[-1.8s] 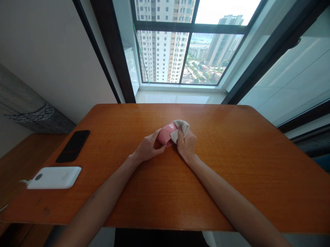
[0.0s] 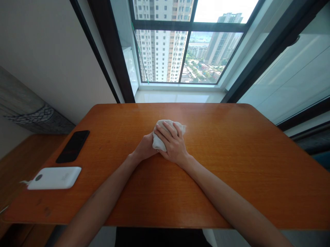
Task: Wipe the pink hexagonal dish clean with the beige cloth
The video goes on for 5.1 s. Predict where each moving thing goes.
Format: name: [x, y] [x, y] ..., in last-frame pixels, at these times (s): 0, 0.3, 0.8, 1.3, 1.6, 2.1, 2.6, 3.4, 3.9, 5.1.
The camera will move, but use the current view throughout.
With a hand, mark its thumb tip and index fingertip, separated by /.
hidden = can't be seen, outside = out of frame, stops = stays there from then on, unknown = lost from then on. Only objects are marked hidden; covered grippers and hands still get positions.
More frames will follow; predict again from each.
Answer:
beige cloth: [165, 134] [166, 133] [171, 131] [181, 130] [175, 132] [171, 132] [173, 132] [173, 131] [172, 131] [179, 129]
left hand: [162, 144]/[162, 135] [165, 146]/[162, 134] [164, 145]/[163, 130] [165, 144]/[163, 131] [167, 148]/[167, 134] [168, 148]/[166, 131] stops
right hand: [156, 148]/[153, 130] [158, 144]/[157, 126] [171, 132]/[168, 121] [182, 124]/[176, 133] [174, 133]/[172, 122] [170, 137]/[167, 124] [174, 131]/[171, 122] [173, 133]/[169, 125] [172, 134]/[168, 125] [179, 128]/[174, 126]

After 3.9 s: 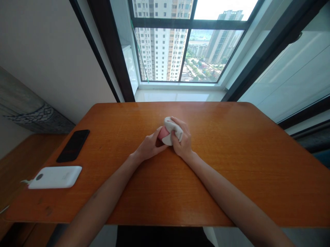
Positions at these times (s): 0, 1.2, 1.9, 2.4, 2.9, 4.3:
beige cloth: [173, 130] [179, 128] stops
right hand: [172, 133]/[169, 123] [179, 127]/[174, 125] [175, 131]/[172, 120] [178, 128]/[173, 125] [179, 126]/[173, 127] [177, 128]/[171, 126]

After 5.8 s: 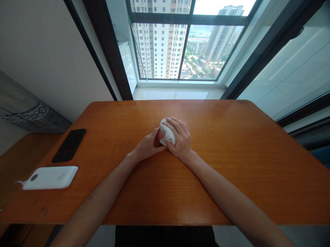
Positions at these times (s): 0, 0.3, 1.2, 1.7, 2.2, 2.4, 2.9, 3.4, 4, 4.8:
pink hexagonal dish: [160, 136] [164, 133] hidden hidden hidden [161, 132] [164, 131] stops
beige cloth: [168, 132] [178, 126] [167, 132] [166, 132] [166, 130] [170, 127] [179, 126] [182, 126] [161, 134] [178, 126]
left hand: [167, 146]/[164, 130] [168, 146]/[164, 129] [165, 145]/[163, 133] [164, 144]/[163, 134] [164, 144]/[162, 135] [167, 144]/[163, 127] [167, 144]/[162, 125] [167, 144]/[163, 125] [162, 145]/[161, 141] [167, 144]/[162, 125]
right hand: [164, 139]/[163, 123] [180, 123]/[173, 126] [161, 141]/[159, 126] [158, 141]/[156, 127] [161, 135]/[167, 119] [167, 130]/[170, 118] [180, 120]/[174, 127] [182, 122]/[175, 128] [157, 141]/[154, 127] [178, 121]/[173, 127]

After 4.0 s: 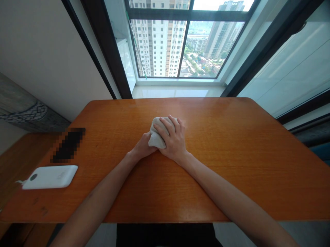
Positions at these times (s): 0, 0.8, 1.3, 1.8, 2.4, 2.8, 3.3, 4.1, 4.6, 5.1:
pink hexagonal dish: [164, 130] [164, 129] [163, 129] [164, 129] [165, 128] [157, 119] [149, 115] [144, 115] [156, 119] [165, 126]
beige cloth: [161, 132] [178, 124] [178, 124] [160, 134] [181, 123] [168, 135] [207, 112] [149, 151] [199, 120] [181, 126]
left hand: [162, 144]/[161, 139] [167, 142]/[162, 123] [167, 142]/[163, 124] [162, 143]/[160, 139] [166, 141]/[161, 123] [160, 132]/[152, 119] [154, 125]/[144, 117] [147, 122]/[142, 120] [158, 130]/[150, 119] [165, 139]/[158, 123]
right hand: [157, 139]/[154, 126] [178, 119]/[173, 125] [176, 122]/[172, 123] [158, 141]/[152, 126] [181, 118]/[176, 119] [169, 121]/[164, 125] [204, 111]/[199, 110] [150, 160]/[142, 143] [195, 120]/[199, 113] [179, 118]/[171, 121]

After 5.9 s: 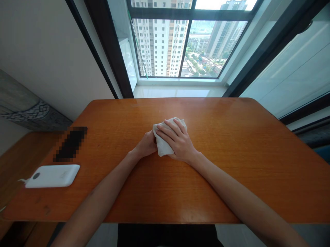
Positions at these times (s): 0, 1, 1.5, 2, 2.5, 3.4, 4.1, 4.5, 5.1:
pink hexagonal dish: hidden [168, 128] [164, 134] [164, 130] [167, 129] hidden [158, 132] [161, 131] [162, 130]
beige cloth: [166, 138] [183, 124] [173, 129] [178, 126] [173, 129] [164, 136] [167, 131] [170, 129] [174, 127]
left hand: [164, 142]/[163, 136] [168, 141]/[164, 125] [172, 144]/[169, 126] [170, 141]/[164, 128] [168, 140]/[163, 126] [162, 139]/[160, 137] [168, 138]/[163, 132] [168, 138]/[164, 126] [168, 138]/[163, 126]
right hand: [161, 150]/[154, 132] [184, 118]/[176, 124] [170, 136]/[168, 120] [177, 124]/[172, 123] unknown

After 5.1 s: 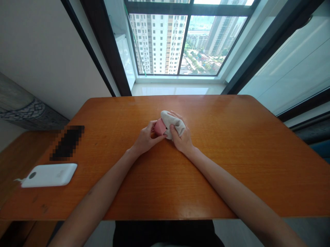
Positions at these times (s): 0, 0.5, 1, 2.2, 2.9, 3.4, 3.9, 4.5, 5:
pink hexagonal dish: [160, 128] [161, 126] [161, 128] [160, 125] [153, 125] hidden hidden hidden hidden
beige cloth: [172, 124] [175, 124] [174, 124] [173, 123] [165, 128] [159, 140] [158, 142] [160, 138] [160, 139]
left hand: [167, 136]/[161, 123] [165, 136]/[158, 126] [165, 138]/[161, 123] [163, 133]/[160, 122] [152, 126]/[154, 116] [161, 130]/[161, 126] [159, 130]/[160, 123] [160, 131]/[158, 133] [159, 131]/[160, 125]
right hand: [171, 125]/[168, 114] [172, 124]/[170, 113] [172, 124]/[169, 114] [172, 124]/[169, 113] [163, 135]/[160, 119] [156, 153]/[150, 134] [155, 156]/[149, 135] [156, 151]/[151, 132] [158, 151]/[153, 133]

